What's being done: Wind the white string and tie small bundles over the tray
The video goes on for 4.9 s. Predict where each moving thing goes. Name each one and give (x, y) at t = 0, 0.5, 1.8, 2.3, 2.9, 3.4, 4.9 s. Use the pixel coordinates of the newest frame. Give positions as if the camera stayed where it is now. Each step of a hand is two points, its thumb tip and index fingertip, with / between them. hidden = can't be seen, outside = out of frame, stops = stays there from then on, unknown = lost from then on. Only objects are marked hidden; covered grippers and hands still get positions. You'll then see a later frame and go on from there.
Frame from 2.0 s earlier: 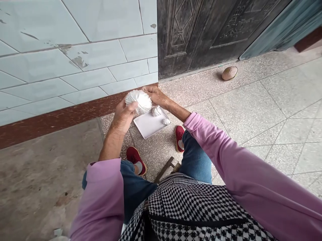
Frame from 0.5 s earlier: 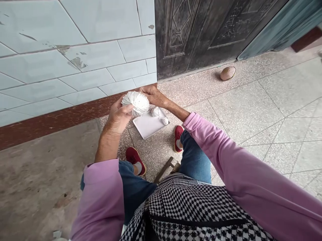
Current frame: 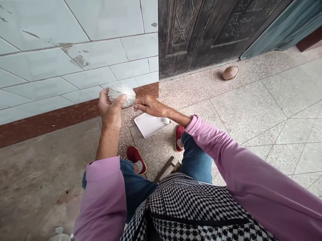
large ball of white string: (122, 94) (136, 104) (120, 95) (129, 102) (142, 106) (121, 97) (126, 97)
left hand: (125, 94)/(112, 90) (140, 104)/(131, 95) (118, 93)/(118, 92) (135, 100)/(123, 95) (140, 102)/(140, 98) (119, 92)/(113, 96) (120, 94)/(124, 92)
right hand: (132, 106)/(137, 112) (125, 90)/(141, 99) (131, 100)/(138, 106) (126, 89)/(136, 99) (127, 87)/(141, 93) (130, 104)/(137, 109) (128, 98)/(136, 99)

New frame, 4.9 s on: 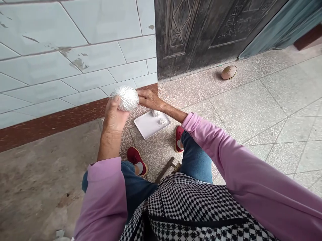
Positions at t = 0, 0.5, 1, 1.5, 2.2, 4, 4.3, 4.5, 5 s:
large ball of white string: (125, 98) (126, 99) (127, 103) (117, 97) (137, 108) (122, 100) (130, 107) (135, 108) (135, 109)
left hand: (118, 95)/(123, 94) (125, 96)/(118, 93) (130, 102)/(126, 98) (114, 93)/(112, 94) (140, 105)/(138, 103) (130, 98)/(115, 94) (134, 101)/(132, 101) (135, 101)/(136, 101) (134, 105)/(137, 104)
right hand: (127, 99)/(135, 101) (123, 108)/(130, 101) (130, 113)/(133, 106) (135, 106)/(135, 111) (130, 93)/(140, 100) (130, 112)/(137, 117) (130, 95)/(139, 101) (128, 95)/(140, 99) (125, 92)/(141, 94)

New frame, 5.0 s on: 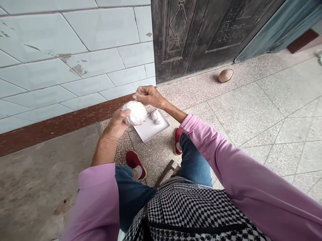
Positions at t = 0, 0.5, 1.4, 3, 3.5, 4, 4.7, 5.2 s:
large ball of white string: (134, 112) (23, 113) (107, 101) (121, 109) (112, 100) (124, 108) (133, 111) (129, 106)
small ball of white string: (157, 120) (154, 131) (151, 132) stops
left hand: (133, 109)/(136, 107) outside/(27, 108) (95, 93)/(105, 94) (123, 103)/(120, 102) (110, 94)/(108, 95) (129, 106)/(123, 101) (133, 108)/(133, 104) (128, 103)/(128, 99)
right hand: (125, 96)/(140, 98) (149, 90)/(155, 93) (138, 94)/(132, 91) (137, 104)/(136, 105) (121, 114)/(124, 116) (124, 100)/(130, 107) (126, 96)/(134, 101) (129, 96)/(135, 99)

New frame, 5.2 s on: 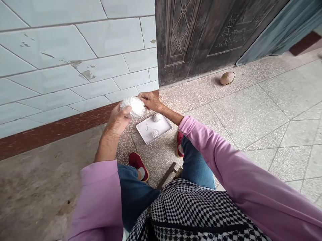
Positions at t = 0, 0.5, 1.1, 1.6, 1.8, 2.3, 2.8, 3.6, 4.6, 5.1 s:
large ball of white string: (133, 108) (120, 102) (134, 109) (141, 114) (142, 113) (125, 102) (130, 107) (140, 112) (118, 103) (134, 110)
small ball of white string: (154, 133) (154, 133) (154, 133) (154, 133) (154, 133) (154, 133) (154, 133) (154, 133) (150, 132) (146, 132)
left hand: (133, 105)/(132, 101) (116, 95)/(116, 97) (137, 106)/(134, 103) (146, 112)/(142, 108) (144, 113)/(141, 106) (122, 96)/(124, 98) (136, 104)/(126, 100) (144, 109)/(140, 105) (126, 98)/(114, 98) (139, 108)/(133, 104)
right hand: (133, 99)/(138, 102) (132, 112)/(136, 117) (131, 98)/(143, 102) (133, 101)/(143, 103) (130, 97)/(143, 99) (137, 108)/(141, 111) (128, 101)/(138, 106) (133, 100)/(143, 102) (131, 115)/(135, 119) (129, 97)/(141, 103)

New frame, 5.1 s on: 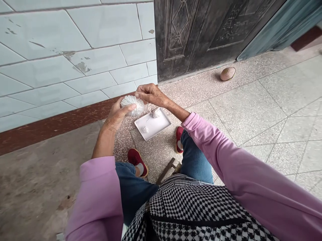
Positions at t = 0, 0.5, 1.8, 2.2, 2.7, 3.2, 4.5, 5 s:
large ball of white string: (132, 106) (138, 111) (138, 109) (135, 104) (119, 98) hidden (115, 98) (126, 104)
left hand: (137, 103)/(131, 100) (142, 109)/(138, 105) (140, 108)/(138, 103) (133, 104)/(133, 96) (125, 96)/(111, 93) unknown
right hand: (127, 92)/(139, 99) (133, 97)/(142, 98) (129, 89)/(141, 95) (129, 91)/(140, 98) (131, 108)/(135, 113) (128, 90)/(140, 96) (129, 114)/(136, 117) (129, 89)/(140, 96)

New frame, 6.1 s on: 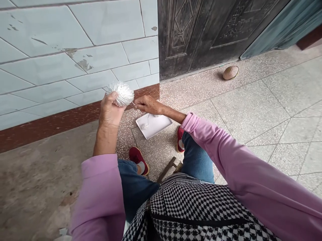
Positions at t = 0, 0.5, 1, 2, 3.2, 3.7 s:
large ball of white string: (121, 94) (131, 101) (141, 107) (125, 97) (134, 101) (119, 96)
small ball of white string: (144, 126) (144, 126) (144, 126) (144, 126) (158, 125) (155, 124)
right hand: (134, 106)/(141, 109) (129, 94)/(139, 98) (127, 93)/(142, 97) (128, 104)/(139, 108) (136, 91)/(146, 94) (129, 107)/(137, 110)

